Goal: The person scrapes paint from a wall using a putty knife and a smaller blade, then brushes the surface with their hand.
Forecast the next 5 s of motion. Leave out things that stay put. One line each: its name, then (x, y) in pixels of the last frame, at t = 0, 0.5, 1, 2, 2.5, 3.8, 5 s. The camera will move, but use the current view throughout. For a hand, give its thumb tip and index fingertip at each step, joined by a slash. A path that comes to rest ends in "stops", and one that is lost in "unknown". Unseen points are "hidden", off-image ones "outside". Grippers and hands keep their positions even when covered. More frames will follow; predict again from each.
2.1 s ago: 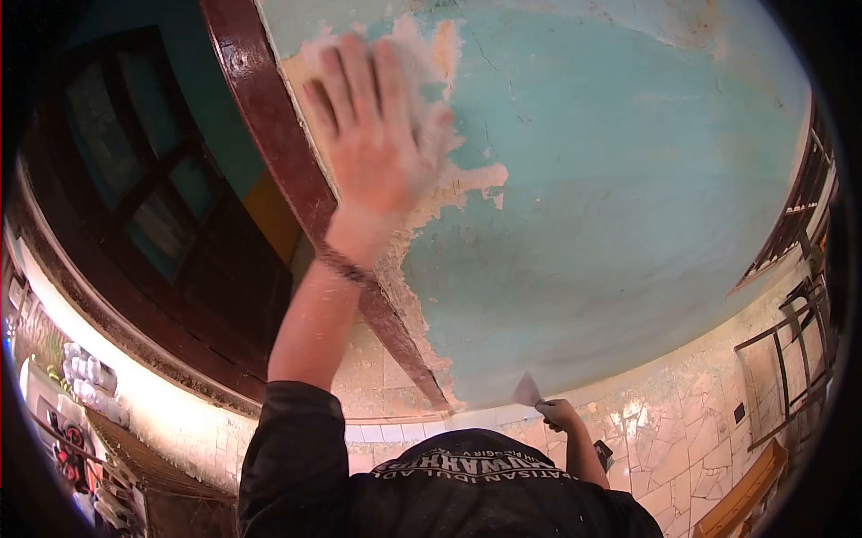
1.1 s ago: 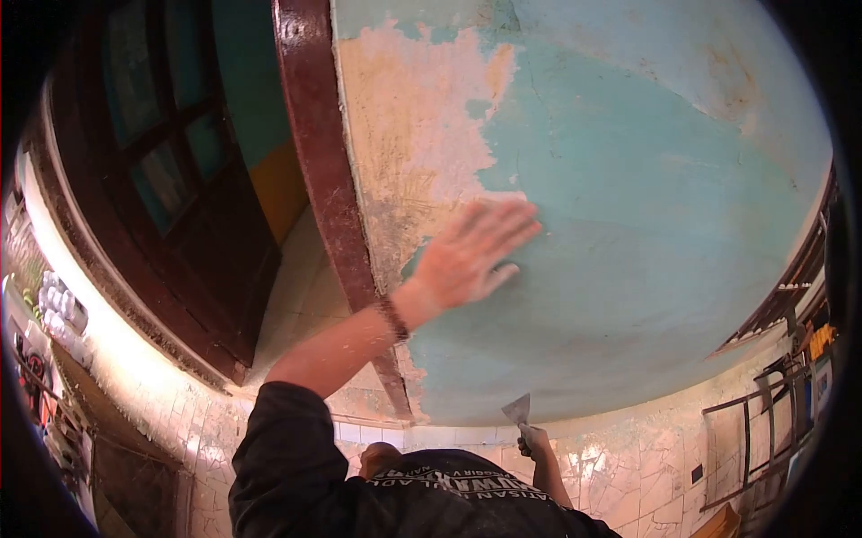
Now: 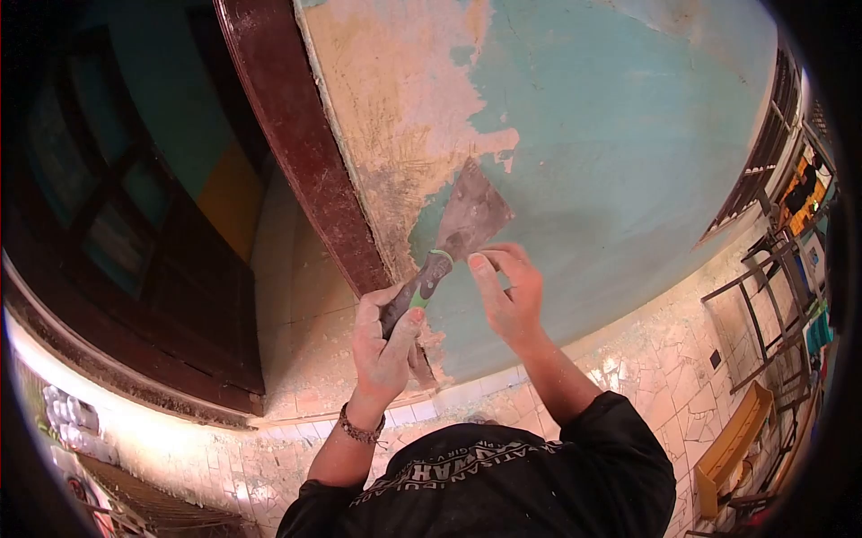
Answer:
putty knife with black and green handle: (444, 253) (441, 236) (438, 218) (447, 217) (431, 225) (472, 199) (460, 204)
left hand: (413, 308)/(404, 290) (422, 296)/(411, 289) (422, 308)/(409, 338) (440, 314)/(411, 330) (416, 320)/(394, 337) (459, 288)/(431, 306) (450, 296)/(419, 317)
right hand: (470, 266)/(470, 249) (420, 231)/(424, 215) (424, 221)/(414, 205) (428, 215)/(431, 198) (432, 199)/(431, 169) (474, 161)/(483, 135) (463, 165)/(470, 136)

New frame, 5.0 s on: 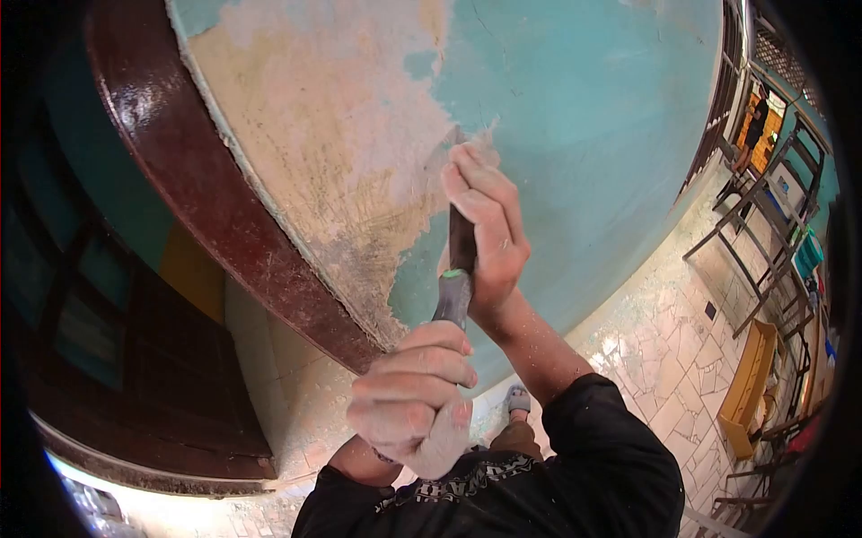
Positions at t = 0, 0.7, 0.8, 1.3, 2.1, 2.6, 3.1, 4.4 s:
putty knife with black and green handle: (454, 274) (443, 295) (445, 310) (446, 309) (449, 309) (429, 324) (431, 308) (458, 273)
left hand: (469, 399)/(433, 423) (461, 405)/(430, 434) (475, 414)/(443, 442) (470, 419)/(448, 440) (475, 419)/(442, 443) (453, 432)/(425, 450) (444, 415)/(412, 437) (471, 391)/(446, 417)
right hand: (443, 213)/(448, 174) (429, 239)/(434, 196) (429, 242)/(430, 206) (432, 251)/(431, 214) (425, 245)/(427, 207) (412, 267)/(408, 234) (421, 252)/(420, 212) (444, 226)/(440, 185)

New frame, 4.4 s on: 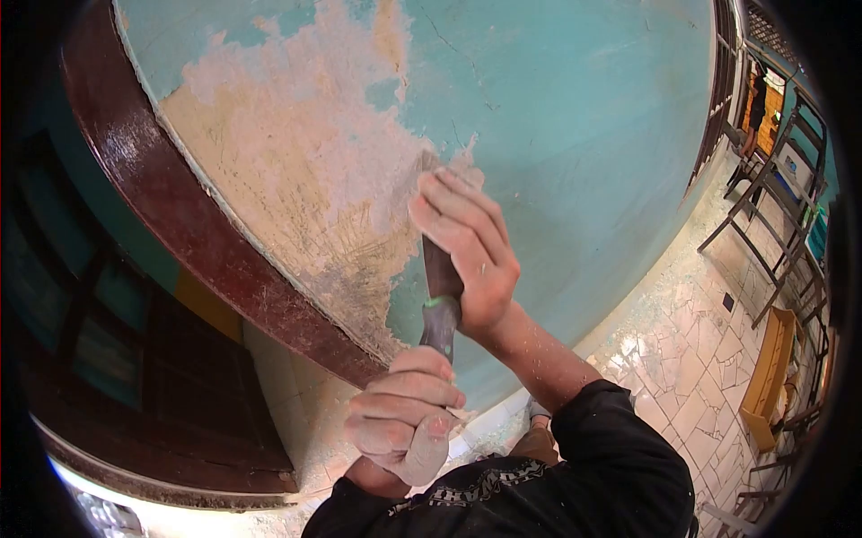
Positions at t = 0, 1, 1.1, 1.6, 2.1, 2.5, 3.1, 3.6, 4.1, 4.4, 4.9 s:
putty knife with black and green handle: (438, 301) (461, 314) (465, 307) (467, 311) (475, 296) (474, 301) (465, 309) (452, 304) (466, 262) (478, 257) (495, 276)
left hand: (452, 417)/(432, 439) (476, 407)/(448, 438) (490, 419)/(465, 445) (484, 407)/(461, 433) (484, 393)/(460, 420) (493, 400)/(468, 422) (485, 412)/(460, 436) (470, 413)/(443, 438) (470, 375)/(440, 414) (496, 383)/(465, 418) (532, 393)/(501, 429)
right hand: (426, 253)/(416, 214) (446, 245)/(447, 209) (443, 252)/(444, 212) (451, 249)/(454, 215) (461, 247)/(462, 213) (456, 245)/(452, 210) (446, 245)/(444, 209) (440, 242)/(435, 202) (459, 201)/(457, 156) (461, 198)/(464, 153) (466, 226)/(456, 186)

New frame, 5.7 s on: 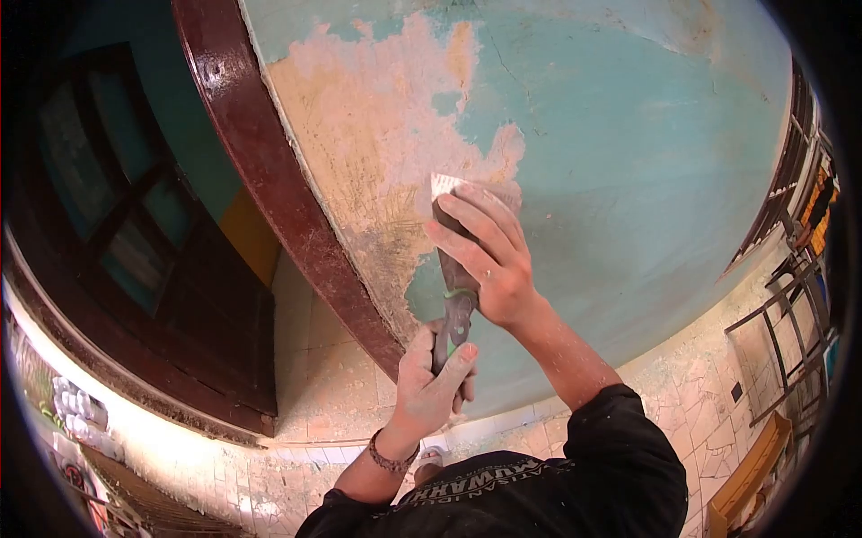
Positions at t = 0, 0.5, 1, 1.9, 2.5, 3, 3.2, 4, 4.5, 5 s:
putty knife with black and green handle: (459, 289) (485, 277) (502, 274) (520, 268) (525, 258) (531, 240) (526, 263) (516, 262) (506, 252) (494, 260)
left hand: (471, 344)/(460, 334) (481, 324)/(482, 329) (505, 322)/(492, 335) (525, 299)/(524, 310) (534, 299)/(534, 302) (547, 279)/(544, 287) (536, 292)/(535, 296) (532, 294)/(532, 299) (521, 287)/(525, 291) (516, 296)/(516, 315)
right hand: (461, 255)/(432, 227) (491, 233)/(464, 247) (511, 205)/(486, 211) (523, 190)/(507, 191) (528, 189)/(510, 189) (532, 169)/(515, 171) (529, 185)/(515, 186) (515, 188)/(503, 183) (505, 171)/(491, 176) (490, 172)/(479, 178)

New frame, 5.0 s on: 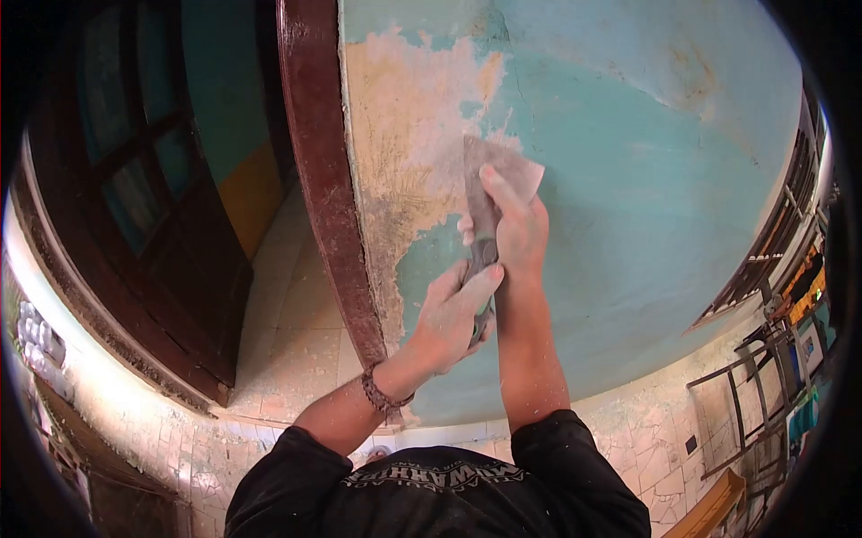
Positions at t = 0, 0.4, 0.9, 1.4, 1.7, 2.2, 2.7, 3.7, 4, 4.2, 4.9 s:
putty knife with black and green handle: (485, 234) (482, 205) (480, 224) (485, 199) (497, 223) (495, 197) (493, 226) (493, 245) (497, 244) (506, 222) (512, 203)
left hand: (499, 264)/(495, 285) (495, 235)/(498, 246) (490, 250)/(491, 266) (498, 232)/(500, 247) (510, 247)/(512, 270) (505, 231)/(509, 253) (503, 248)/(503, 273) (500, 268)/(497, 294) (508, 271)/(501, 298) (518, 249)/(511, 278) (524, 237)/(518, 259)
right hand: (494, 165)/(484, 170) (490, 141)/(481, 143) (493, 150)/(481, 154) (490, 131)/(481, 139) (504, 151)/(494, 155) (501, 137)/(489, 142) (504, 160)/(492, 161) (508, 181)/(494, 186) (509, 180)/(496, 185) (516, 155)/(501, 160) (523, 139)/(507, 145)

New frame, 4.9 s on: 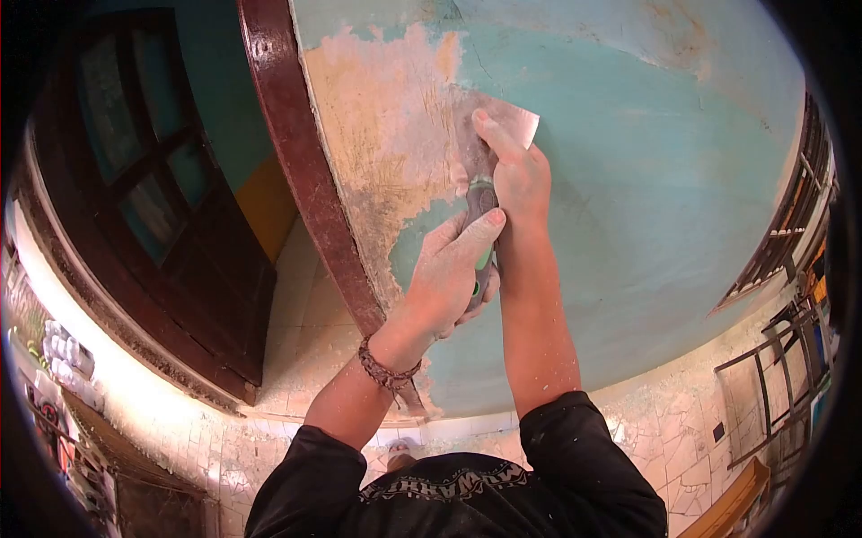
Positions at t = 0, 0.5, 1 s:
putty knife with black and green handle: (481, 182) (474, 196) (461, 209)
left hand: (494, 215)/(495, 239) (487, 219)/(491, 250) (476, 229)/(480, 258)
right hand: (486, 115)/(474, 123) (479, 126)/(470, 135) (462, 133)/(455, 146)

